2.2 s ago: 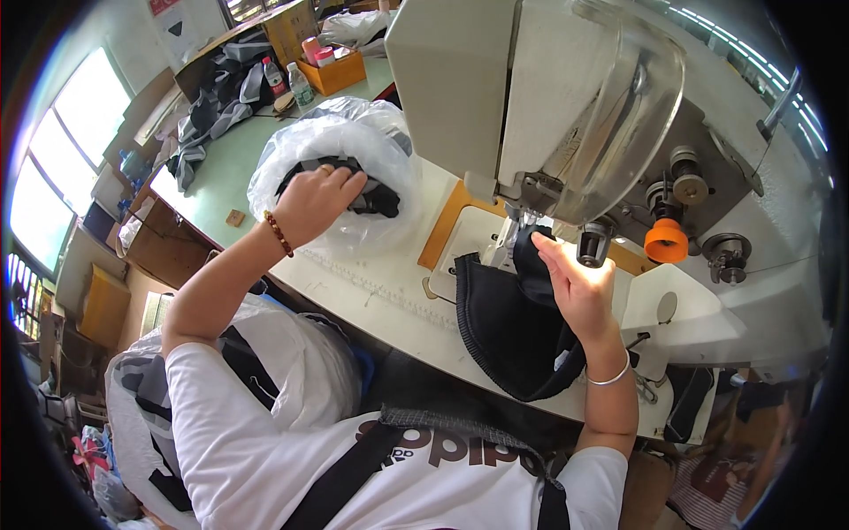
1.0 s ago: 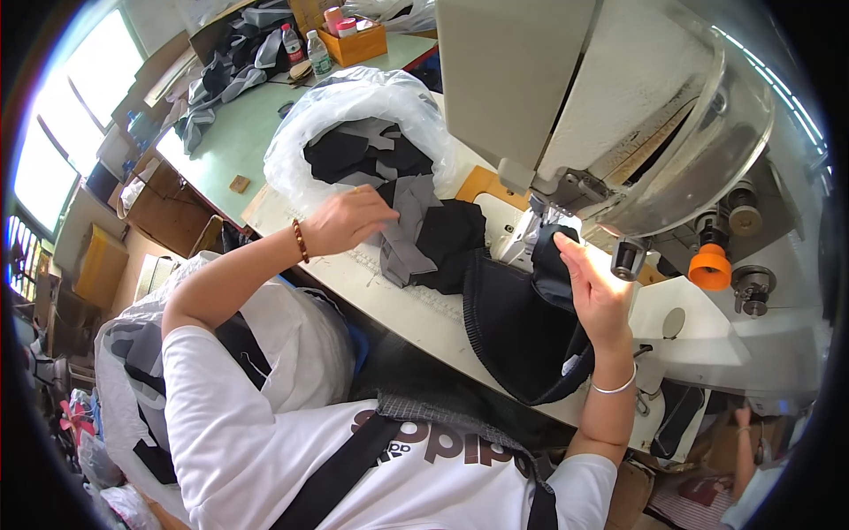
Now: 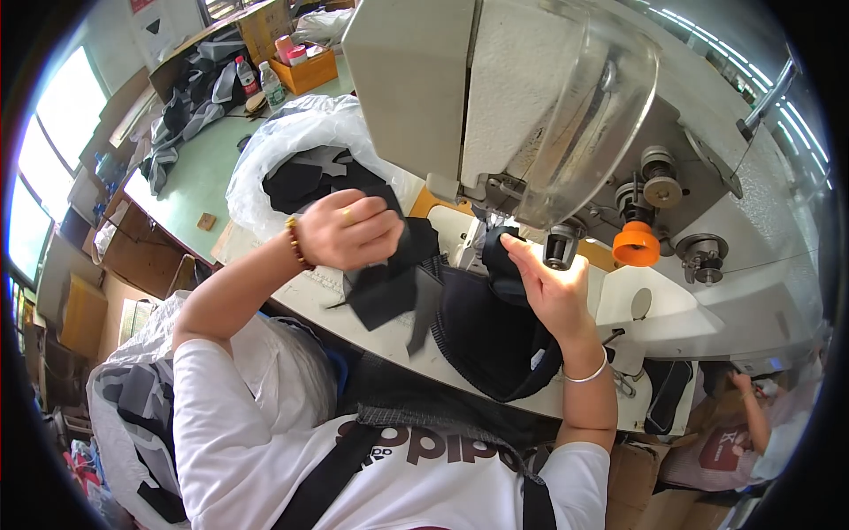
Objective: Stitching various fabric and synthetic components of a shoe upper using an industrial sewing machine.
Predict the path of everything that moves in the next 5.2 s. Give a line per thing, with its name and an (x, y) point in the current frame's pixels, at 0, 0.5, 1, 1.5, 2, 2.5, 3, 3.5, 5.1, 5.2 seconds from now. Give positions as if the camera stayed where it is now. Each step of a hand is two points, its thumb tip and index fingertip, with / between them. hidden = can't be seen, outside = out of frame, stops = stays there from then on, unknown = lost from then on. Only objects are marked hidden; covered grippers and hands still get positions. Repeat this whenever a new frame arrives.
black shoe upper with ribbed cuff: (491, 329) (501, 331) (512, 352) (504, 351) (491, 350) (488, 350) (495, 355) (504, 351) (492, 311) (503, 292)
black synthetic panel with narrow strip: (381, 291) (423, 312) (459, 308) (452, 312) (453, 312) (453, 310) (449, 309) (447, 310) (435, 315) (432, 321)
black and grey fabric panel: (423, 307) (451, 324) (482, 342) (474, 332) (477, 330) (477, 322) (475, 324) (471, 333) hidden hidden
left hand: (381, 224)/(394, 227) (438, 247)/(449, 248) (471, 259)/(481, 261) (469, 263)/(476, 266) (461, 259)/(477, 261) (463, 257)/(478, 260) (466, 256)/(478, 259) (466, 261)/(478, 259) (448, 264)/(474, 246) (458, 269)/(469, 241)
right hand: (520, 252)/(508, 238) (515, 253)/(505, 242) (515, 288)/(509, 265) (516, 288)/(513, 265) (521, 292)/(521, 271) (520, 292)/(523, 271) (513, 287)/(518, 267) (514, 275)/(509, 251) (476, 326)/(494, 304) (456, 324)/(471, 306)

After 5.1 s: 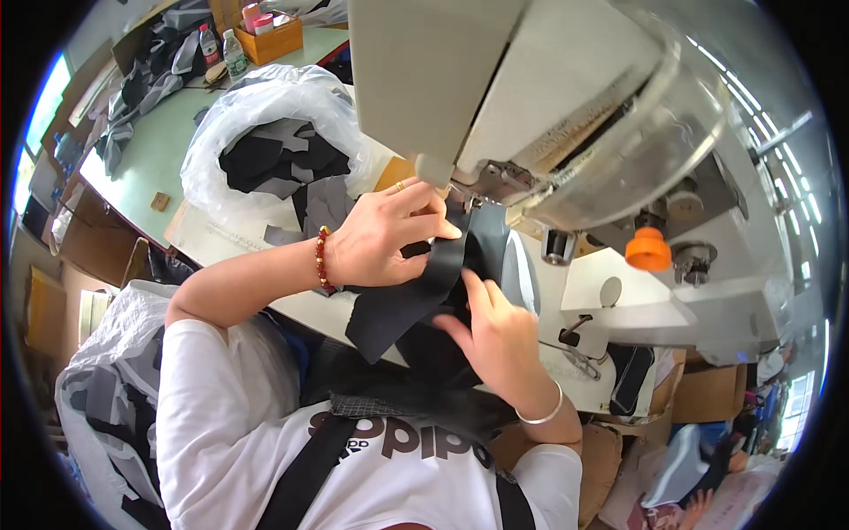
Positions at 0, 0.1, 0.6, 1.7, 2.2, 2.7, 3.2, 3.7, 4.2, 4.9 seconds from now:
black shoe upper with ribbed cuff: (464, 298) (475, 278) (440, 287) (462, 335) (471, 350) (475, 344) (470, 351) (472, 344) (461, 323) (452, 315)
black synthetic panel with narrow strip: (405, 302) (401, 308) (446, 249) (438, 278) (391, 337) (421, 355) (412, 351) (424, 333) (401, 296) (418, 255)
black and grey fabric panel: hidden hidden (314, 275) (304, 217) stops
left hand: (418, 247)/(447, 230) (427, 253)/(441, 224) (344, 242)/(338, 229) (431, 294)/(451, 292) (413, 295)/(410, 275) (416, 313)/(413, 303) (411, 303)/(399, 297) (425, 275)/(415, 267) (424, 259)/(429, 249) (423, 269)/(424, 260)
right hand: (447, 313)/(466, 290) (425, 310)/(440, 291) (437, 327)/(460, 304) (478, 290)/(487, 277) (483, 290)/(474, 288) (485, 295)/(471, 292) (478, 307)/(468, 284) (494, 283)/(491, 272) (542, 266)/(504, 264) (514, 268)/(511, 255)

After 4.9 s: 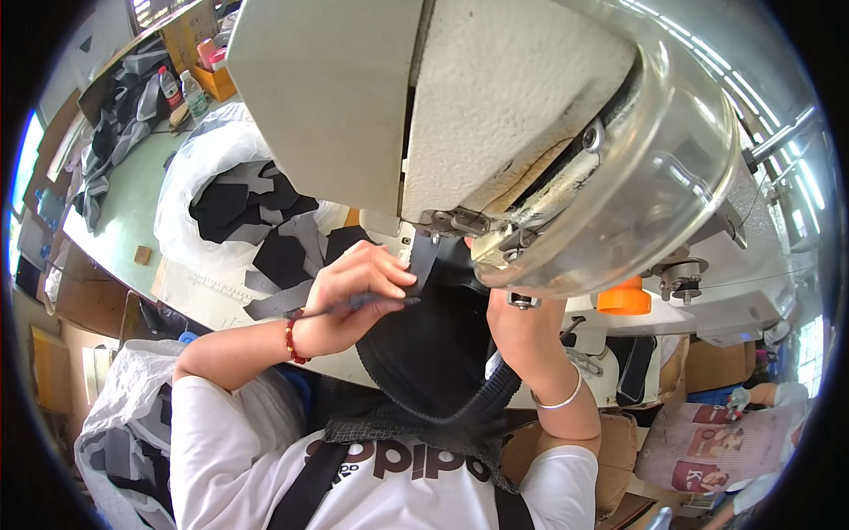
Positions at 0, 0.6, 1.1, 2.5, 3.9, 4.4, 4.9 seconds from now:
black shoe upper with ribbed cuff: (438, 344) (459, 342) (465, 330) (464, 334) (445, 330) (454, 335) (445, 331)
black synthetic panel with narrow strip: (391, 294) (397, 352) (403, 330) (407, 317) (375, 276) (394, 322) (376, 290)
left hand: (401, 304)/(400, 295) (399, 301)/(405, 298) (401, 293)/(413, 278) (395, 289)/(422, 265) (397, 254)/(407, 239) (398, 298)/(418, 276) (392, 274)/(414, 263)
right hand: (496, 285)/(491, 273) (492, 282)/(491, 276) (487, 279)/(487, 266) (490, 290)/(487, 275) (480, 285)/(474, 262) (478, 292)/(471, 262) (470, 284)/(460, 256)

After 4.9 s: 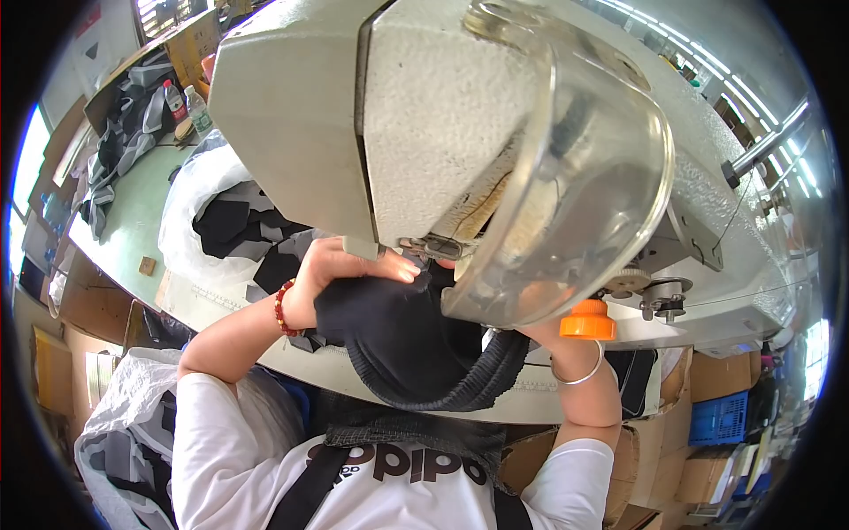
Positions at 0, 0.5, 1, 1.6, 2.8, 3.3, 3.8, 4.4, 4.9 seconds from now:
black shoe upper with ribbed cuff: (438, 347) (449, 350) (452, 351) (439, 359) (442, 354) (438, 352) (432, 351) (435, 361) (473, 343)
black synthetic panel with narrow strip: (369, 307) (392, 333) (393, 332) (379, 318) (382, 328) (381, 333) (376, 326) (375, 320) (384, 330)
left hand: (385, 292)/(405, 282) (385, 310)/(409, 292) (388, 306)/(410, 291) (390, 297)/(406, 283) (384, 301)/(406, 290) (380, 310)/(405, 294) (375, 299)/(403, 287) (388, 309)/(402, 289) (394, 324)/(410, 291)
right hand: (464, 301)/(454, 274) (494, 308)/(485, 282) (491, 304)/(481, 281) (486, 318)/(477, 299) (501, 300)/(496, 283) (504, 298)/(502, 281) (497, 275)/(496, 264) (496, 311)/(507, 292) (403, 373)/(384, 340)

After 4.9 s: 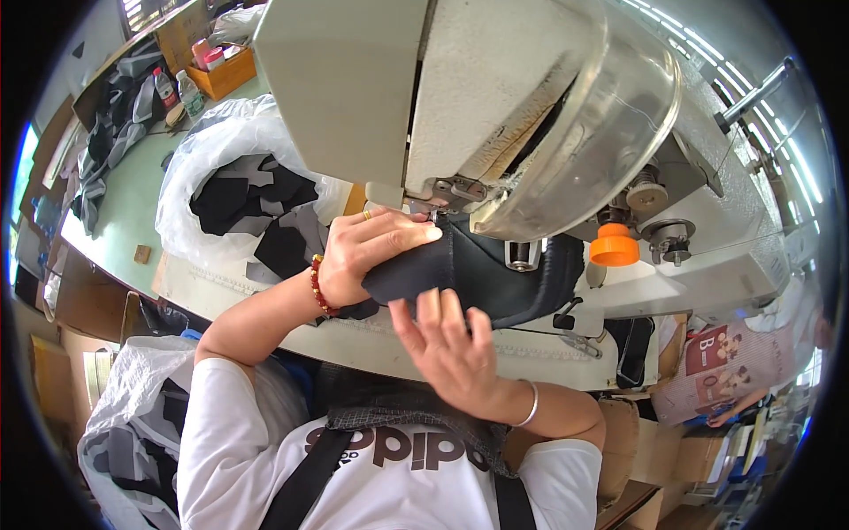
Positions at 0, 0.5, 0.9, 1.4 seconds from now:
black shoe upper with ribbed cuff: (491, 281) (444, 277) (453, 253) (451, 256)
black synthetic panel with narrow strip: (405, 272) (381, 242) (402, 232) (400, 210)
left hand: (414, 267)/(430, 232) (367, 243)/(405, 233) (392, 231)/(418, 221) (365, 229)/(413, 205)
right hand: (422, 319)/(405, 282) (471, 307)/(462, 285) (493, 279)/(468, 253) (509, 273)/(472, 254)

